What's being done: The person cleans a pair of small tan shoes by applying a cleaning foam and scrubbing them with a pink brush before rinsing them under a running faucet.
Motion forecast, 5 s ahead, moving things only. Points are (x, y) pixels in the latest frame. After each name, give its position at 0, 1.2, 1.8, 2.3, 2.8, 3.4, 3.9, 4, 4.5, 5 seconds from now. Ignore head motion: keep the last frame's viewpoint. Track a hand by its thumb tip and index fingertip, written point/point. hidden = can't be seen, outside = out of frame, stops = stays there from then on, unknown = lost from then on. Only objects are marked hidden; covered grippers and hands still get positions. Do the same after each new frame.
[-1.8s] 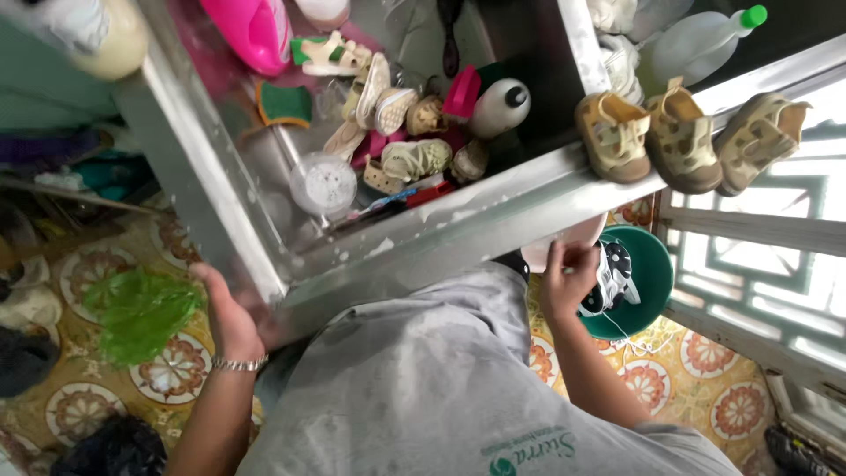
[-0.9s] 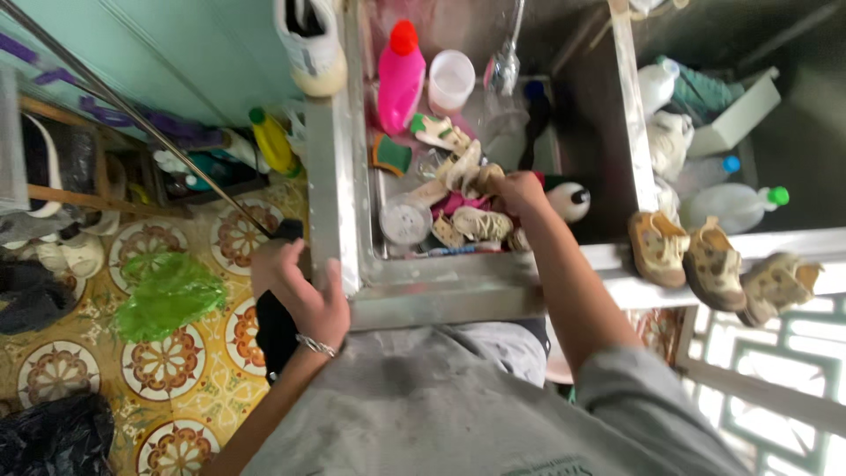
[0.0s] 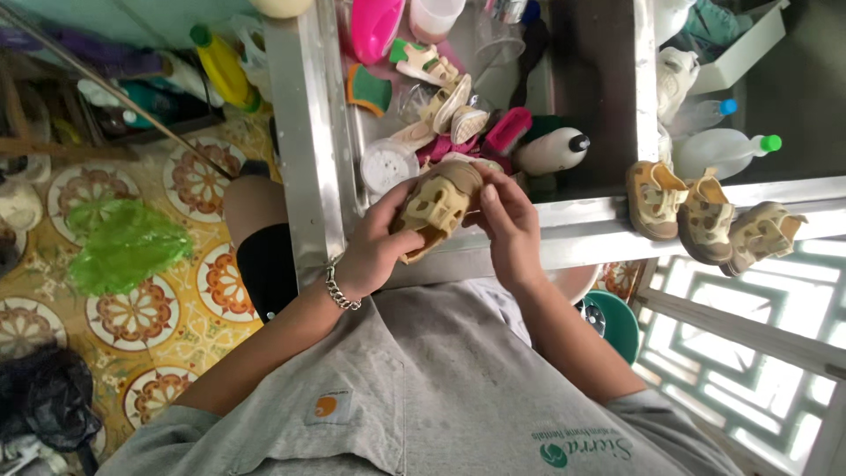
small tan spotted shoe: (436, 206) (369, 196) (351, 209) (344, 211) (365, 207) (450, 226) (456, 226) (457, 233) (455, 238) (450, 218)
pink scrub brush: (508, 131) (508, 131) (520, 98) (486, 111) (429, 134) (468, 207) (478, 195) (471, 209) (470, 206) (496, 180)
left hand: (422, 236)/(433, 177) (386, 216)/(376, 212) (371, 235)/(346, 202) (373, 237)/(341, 209) (394, 239)/(375, 200) (472, 241)/(466, 211) (471, 243)/(467, 213) (472, 247)/(467, 211) (473, 247)/(464, 217) (465, 252)/(451, 207)
right hand: (485, 189)/(473, 170) (403, 244)/(408, 216) (527, 88)/(521, 100) (389, 174)/(389, 173) (428, 143)/(444, 128) (454, 221)/(466, 203) (471, 211)/(479, 186) (459, 219)/(469, 202) (461, 223)/(507, 188) (474, 192)/(497, 175)

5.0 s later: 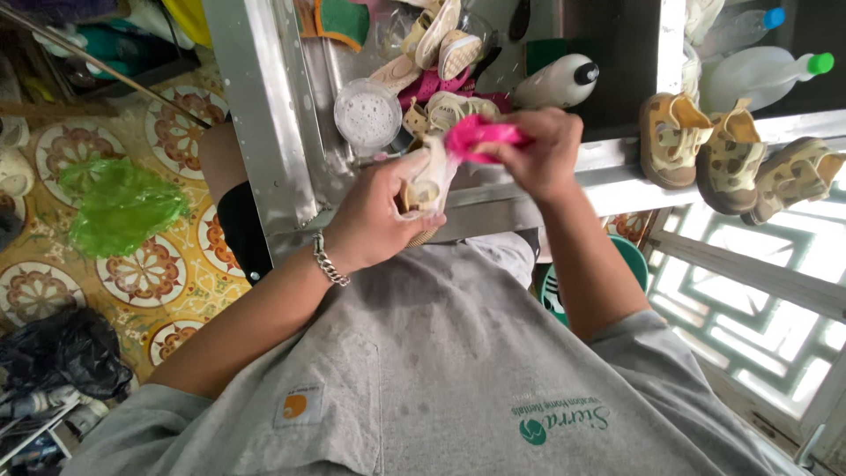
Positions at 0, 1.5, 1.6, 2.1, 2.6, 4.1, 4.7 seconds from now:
small tan spotted shoe: (426, 189) (424, 172) (413, 195) (415, 181) (409, 198) (429, 203) (432, 205)
pink scrub brush: (484, 138) (430, 196) (448, 181) (425, 214) (520, 128) (463, 188) (472, 190)
left hand: (447, 223)/(432, 171) (437, 234)/(431, 201) (436, 229)/(430, 193) (419, 234)/(409, 219) (422, 222)/(409, 187) (439, 217)/(425, 211) (446, 220)/(423, 213)
right hand: (460, 152)/(487, 129) (446, 226)/(442, 200) (456, 202)/(456, 169) (418, 240)/(415, 213) (495, 130)/(526, 117) (467, 174)/(485, 185) (473, 173)/(492, 187)

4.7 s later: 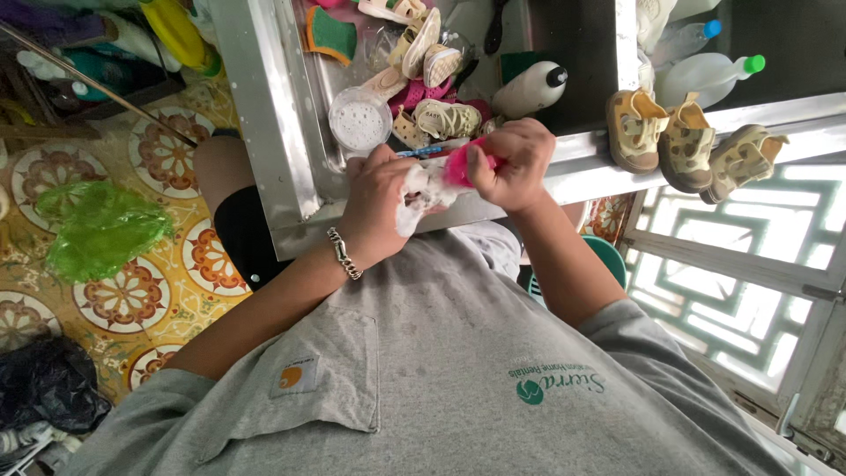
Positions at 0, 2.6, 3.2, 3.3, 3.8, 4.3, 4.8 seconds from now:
small tan spotted shoe: (428, 189) (381, 124) (354, 181) (348, 185) (337, 173) (338, 186) (391, 183)
pink scrub brush: (468, 165) (394, 125) (394, 125) (394, 125) (362, 92) (343, 116) (430, 146)
left hand: (442, 202)/(420, 198) (363, 150)/(358, 135) (358, 231)/(346, 215) (354, 230)/(345, 214) (357, 225)/(336, 211) (361, 239)/(337, 208) (423, 215)/(405, 184)
right hand: (467, 152)/(483, 168) (534, 13)/(538, 3) (404, 130)/(385, 86) (414, 139)/(397, 106) (384, 105)/(396, 100) (367, 106)/(374, 107) (434, 172)/(441, 143)

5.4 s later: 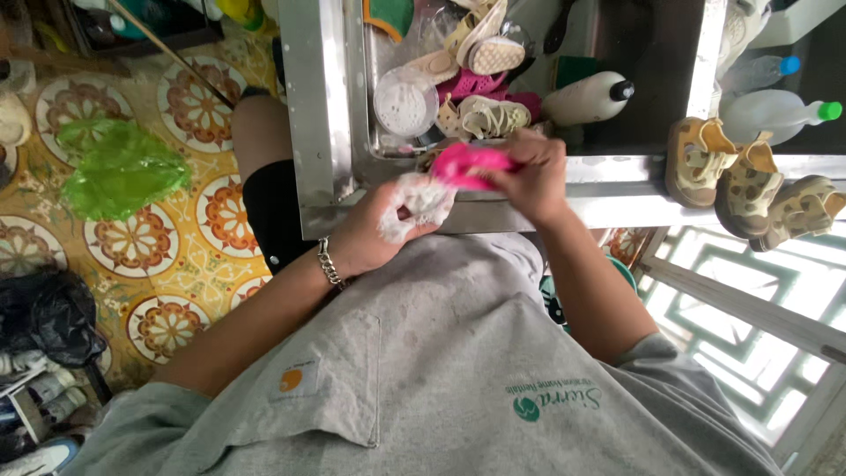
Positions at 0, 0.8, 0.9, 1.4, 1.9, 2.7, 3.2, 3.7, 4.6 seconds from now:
small tan spotted shoe: (427, 192) (439, 173) (423, 196) (436, 177) (412, 192) (418, 199) (439, 160) (450, 150) (364, 177)
pink scrub brush: (471, 167) (437, 205) (467, 181) (434, 210) (475, 156) (441, 188) (457, 103) (457, 103) (383, 112)
left hand: (453, 218)/(444, 180) (444, 227)/(439, 186) (439, 228)/(434, 188) (443, 233)/(439, 182) (414, 232)/(411, 185) (422, 226)/(428, 197) (395, 191)/(390, 206) (458, 185)/(447, 180) (381, 188)/(398, 190)
right hand: (465, 171)/(482, 161) (443, 200)/(455, 190) (462, 184)/(478, 175) (435, 205)/(449, 198) (466, 169)/(483, 164) (454, 184)/(462, 176) (474, 142)/(483, 95) (464, 168)/(479, 131) (396, 116)/(403, 111)

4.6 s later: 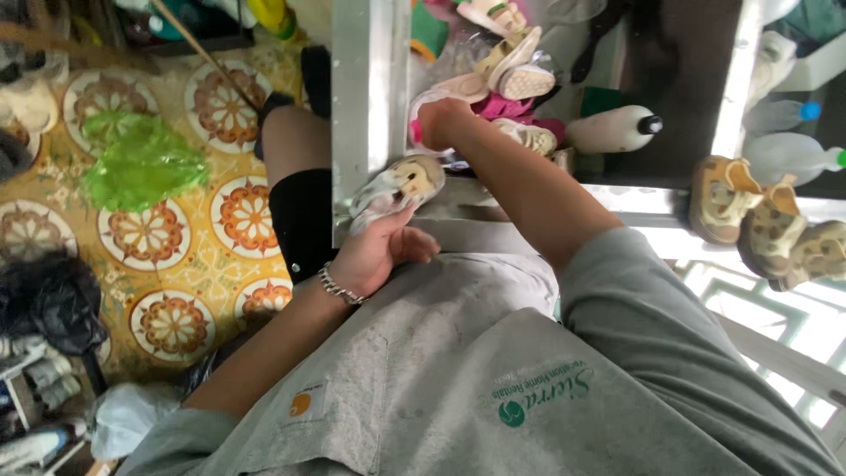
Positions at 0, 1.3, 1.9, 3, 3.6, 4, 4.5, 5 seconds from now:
small tan spotted shoe: (398, 192) (482, 175) (472, 179) (462, 181) (469, 183) (466, 182) (481, 180) (478, 179)
pink scrub brush: (418, 130) (611, 178) (588, 177) (580, 182) (588, 176) (537, 198) (572, 186) (585, 191)
left hand: (414, 204)/(429, 206) (507, 215)/(512, 211) (496, 254)/(495, 199) (477, 268)/(482, 206) (489, 278)/(490, 217) (487, 280)/(497, 219) (472, 287)/(504, 195) (457, 285)/(500, 200)
right hand: (426, 133)/(432, 129) (529, 195)/(567, 169) (510, 192)/(540, 178) (512, 197)/(541, 180) (514, 194)/(537, 177) (493, 212)/(521, 192) (501, 207)/(526, 200) (527, 199)/(549, 182)

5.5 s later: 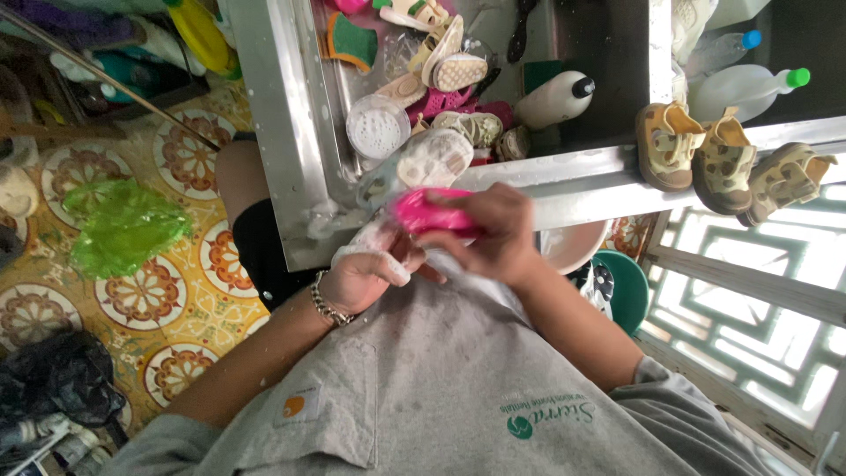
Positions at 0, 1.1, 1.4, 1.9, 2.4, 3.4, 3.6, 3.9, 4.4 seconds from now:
small tan spotted shoe: (416, 168) (406, 172) (407, 176) (404, 180) (408, 175) (401, 204) (405, 187) (408, 188) (407, 194)
pink scrub brush: (436, 213) (449, 189) (454, 193) (469, 172) (434, 201) (467, 176) (431, 211) (425, 216) (479, 164)
left hand: (400, 285)/(428, 227) (392, 278)/(436, 195) (397, 279)/(441, 208) (408, 289)/(433, 205) (427, 286)/(433, 202) (425, 293)/(413, 258) (424, 285)/(401, 283) (418, 291)/(415, 251) (430, 293)/(428, 230)
right hand: (417, 220)/(435, 190) (428, 220)/(446, 187) (425, 220)/(449, 200) (440, 200)/(462, 174) (416, 216)/(439, 193) (445, 198)/(466, 176) (416, 233)/(434, 199) (412, 242)/(429, 209) (451, 197)/(476, 171)

